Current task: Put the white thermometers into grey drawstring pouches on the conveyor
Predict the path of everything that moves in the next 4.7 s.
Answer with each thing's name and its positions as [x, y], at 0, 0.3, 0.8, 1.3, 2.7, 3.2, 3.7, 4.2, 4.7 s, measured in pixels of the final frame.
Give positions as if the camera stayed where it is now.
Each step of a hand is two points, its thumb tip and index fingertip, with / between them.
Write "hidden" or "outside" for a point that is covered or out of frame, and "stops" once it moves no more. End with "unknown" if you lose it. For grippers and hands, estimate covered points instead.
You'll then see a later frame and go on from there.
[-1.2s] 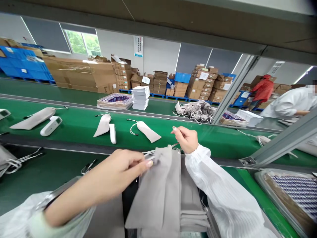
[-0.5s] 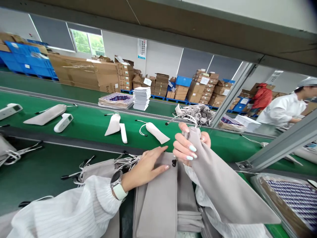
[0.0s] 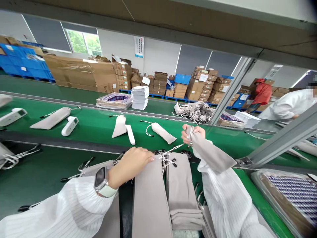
grey drawstring pouch: [212, 153] [199, 160] [200, 188] stops
white thermometer: [130, 134] [130, 134] [130, 134] [148, 128] hidden hidden hidden hidden hidden
grey drawstring pouch: [151, 198] [151, 198] [151, 198] [138, 189] [187, 127] [238, 145] stops
white thermometer: [70, 126] [70, 126] [70, 126] [70, 126] [70, 126] [70, 126] [121, 125] [180, 132] hidden
grey drawstring pouch: hidden hidden hidden hidden [155, 197] [155, 197] [155, 197] [155, 196] [147, 198]
left hand: [153, 156]/[153, 159] [148, 159]/[151, 161] [154, 160]/[151, 164] [151, 152]/[147, 159] [157, 153]/[162, 156] [158, 164]/[157, 165] [156, 163]/[154, 164] [158, 156]/[157, 162] [153, 147]/[145, 150]
right hand: [193, 128]/[185, 128] [185, 144]/[178, 141] [175, 133]/[172, 136] [155, 130]/[157, 121] [194, 120]/[198, 117] [171, 131]/[172, 123] [129, 126]/[133, 117] [170, 131]/[176, 112] [146, 170]/[154, 178]

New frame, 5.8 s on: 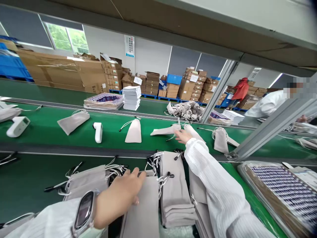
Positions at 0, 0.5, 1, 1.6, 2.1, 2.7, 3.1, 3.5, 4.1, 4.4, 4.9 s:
grey drawstring pouch: [197, 188] [197, 181] [190, 140] [236, 137] stops
grey drawstring pouch: [166, 130] [225, 122] stops
white thermometer: [98, 132] [98, 132] [98, 132] [98, 132] [98, 132] [139, 128] [167, 117] [153, 120] hidden hidden hidden
grey drawstring pouch: [144, 212] [144, 212] [144, 212] [144, 212] [144, 212] [144, 212] [137, 192] [148, 159] [137, 156] [147, 160] [138, 138]
left hand: [131, 198]/[144, 174] [137, 169]/[145, 166] [134, 169]/[145, 164] [138, 167]/[142, 165] [138, 163]/[144, 163] [139, 162]/[139, 161] [148, 154]/[142, 157] [139, 143]/[137, 147] [140, 138]/[132, 146] [142, 146]/[133, 155] [139, 143]/[143, 152]
right hand: [175, 130]/[177, 130] [190, 164]/[190, 154] [206, 135]/[212, 130] [209, 118]/[217, 114] [156, 127]/[153, 124] [145, 131]/[147, 124] [158, 114]/[164, 111] [149, 118]/[148, 113] [134, 134]/[138, 146] [160, 119]/[159, 128] [144, 135]/[143, 128]

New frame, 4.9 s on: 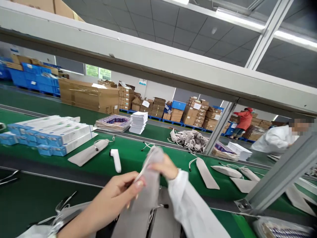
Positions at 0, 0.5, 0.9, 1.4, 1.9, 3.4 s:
grey drawstring pouch: [146, 185] [180, 163] [184, 166] [198, 175] stops
white thermometer: [116, 160] [116, 160] [116, 160] [136, 159] [159, 165] hidden
grey drawstring pouch: hidden [131, 226] [131, 226] [131, 226] [137, 224] [169, 162]
left hand: [141, 179]/[143, 190] [132, 203]/[139, 198] [137, 198]/[136, 197] [132, 201]/[131, 205] [144, 190]/[136, 197] [149, 200]/[151, 192]
right hand: [147, 168]/[146, 159] [178, 166]/[181, 160] [180, 155]/[184, 149] [139, 165]/[138, 155] [155, 154]/[161, 144] [171, 150]/[176, 143]

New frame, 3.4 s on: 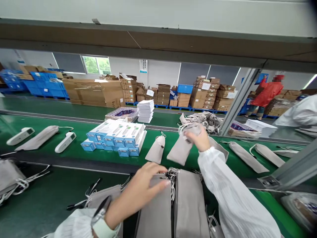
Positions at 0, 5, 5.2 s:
grey drawstring pouch: [182, 147] [249, 156] [249, 156]
white thermometer: [65, 142] [65, 142] [141, 146]
left hand: [168, 184]/[168, 176] [172, 187]/[177, 186] [178, 193]/[183, 192]
right hand: [183, 134]/[188, 127] [147, 142]/[148, 134] [141, 155]/[141, 142]

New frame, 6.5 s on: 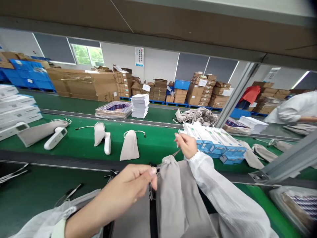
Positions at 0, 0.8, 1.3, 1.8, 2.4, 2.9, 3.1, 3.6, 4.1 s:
grey drawstring pouch: [171, 198] [252, 200] [235, 170] [213, 176] [190, 186] [195, 159] [280, 164] stops
white thermometer: [107, 143] [107, 143] [107, 143] [107, 143] [107, 143] [107, 143] [107, 143] [165, 137] [151, 167]
grey drawstring pouch: hidden [173, 218] [173, 218] [173, 218] [167, 209] [165, 200] [165, 200] [163, 200] [150, 196]
left hand: [156, 167]/[154, 191] [169, 186]/[172, 182] [163, 180]/[169, 176] [162, 184]/[170, 175] [148, 178]/[156, 167] [149, 181]/[155, 172] [143, 183]/[153, 179] [152, 180]/[153, 189] [151, 171]/[151, 178]
right hand: [178, 133]/[176, 142] [222, 137]/[207, 134] [208, 134]/[202, 132] [188, 148]/[177, 145] [170, 163]/[164, 163] [194, 141]/[197, 135] [162, 147]/[164, 141] [168, 141]/[173, 128] [154, 158]/[154, 160]

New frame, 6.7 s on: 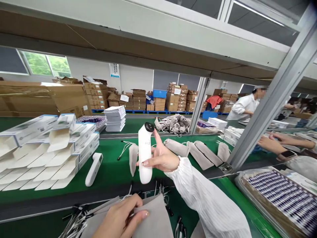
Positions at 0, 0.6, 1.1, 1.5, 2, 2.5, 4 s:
white thermometer: [145, 153] [138, 162] hidden hidden hidden hidden hidden
grey drawstring pouch: [154, 219] [143, 226] outside [139, 218] [180, 145] [189, 158] [189, 158]
white thermometer: [94, 169] [94, 169] [94, 169] [94, 169] [94, 169] [140, 161] hidden
grey drawstring pouch: hidden hidden hidden outside outside outside [146, 218]
left hand: [145, 206]/[140, 215] [138, 193]/[136, 203] [126, 185]/[125, 189] [112, 188]/[121, 203] [141, 219]/[145, 219] [132, 221]/[138, 227] [120, 202]/[118, 224]
right hand: [147, 167]/[154, 129] [136, 177]/[142, 137] [135, 162]/[139, 169] [129, 212]/[119, 197] [179, 146]/[184, 139] [146, 166]/[145, 156] [152, 141]/[156, 150]

